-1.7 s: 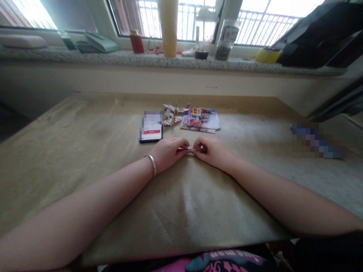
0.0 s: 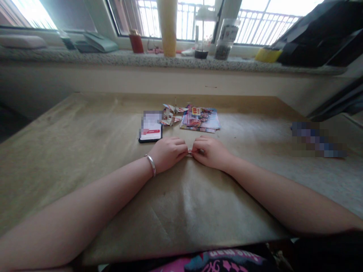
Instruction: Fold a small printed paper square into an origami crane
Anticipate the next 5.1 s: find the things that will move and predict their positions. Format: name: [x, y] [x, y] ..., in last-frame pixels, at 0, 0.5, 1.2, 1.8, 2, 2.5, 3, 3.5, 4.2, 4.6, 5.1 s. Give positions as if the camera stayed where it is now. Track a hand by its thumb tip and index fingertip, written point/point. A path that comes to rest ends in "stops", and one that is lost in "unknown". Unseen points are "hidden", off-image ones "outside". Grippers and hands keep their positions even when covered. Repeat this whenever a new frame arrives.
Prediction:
left hand: [188, 152]/[183, 155] [183, 150]/[183, 151] [182, 148]/[184, 151] [184, 149]/[186, 149] [184, 149]/[186, 150] [183, 153]/[187, 153] [185, 152]/[184, 150] [187, 151]/[183, 152] [184, 143]/[183, 142] [187, 144]/[185, 143] [187, 142]/[186, 143]
right hand: [193, 153]/[195, 156] [194, 152]/[192, 151] [195, 155]/[191, 152] [191, 151]/[190, 150] [192, 152]/[192, 153] [191, 156]/[191, 154] [194, 150]/[194, 151] [191, 152]/[192, 151] [192, 147]/[192, 149] [190, 151]/[190, 153] [190, 150]/[192, 156]

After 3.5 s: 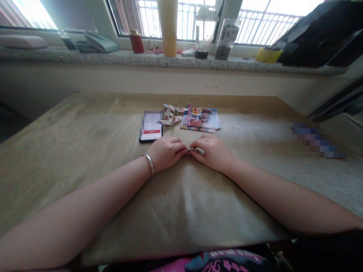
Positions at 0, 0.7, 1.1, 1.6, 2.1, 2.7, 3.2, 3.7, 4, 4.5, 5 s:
partly folded printed paper crane: [190, 150] [187, 145] [187, 148] [186, 149] [188, 141] [187, 152] [187, 142] [186, 142] [187, 142] [187, 146] [188, 152]
left hand: [187, 151]/[183, 152] [185, 143]/[183, 142] [187, 144]/[185, 144] [187, 143]/[186, 143] [187, 146]/[187, 150] [188, 143]/[185, 147] [192, 151]/[189, 143] [187, 147]/[188, 148] [188, 147]/[186, 149] [188, 146]/[187, 147] [189, 152]/[190, 153]

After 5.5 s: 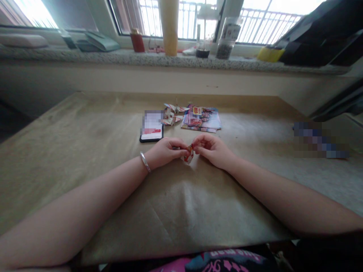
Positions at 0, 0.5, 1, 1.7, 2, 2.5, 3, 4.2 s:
left hand: [190, 153]/[190, 157] [190, 152]/[190, 154] [191, 152]/[190, 154] [193, 151]/[189, 153] [193, 151]/[188, 154] [193, 152]/[189, 155] [191, 150]/[187, 154] [191, 149]/[186, 150]

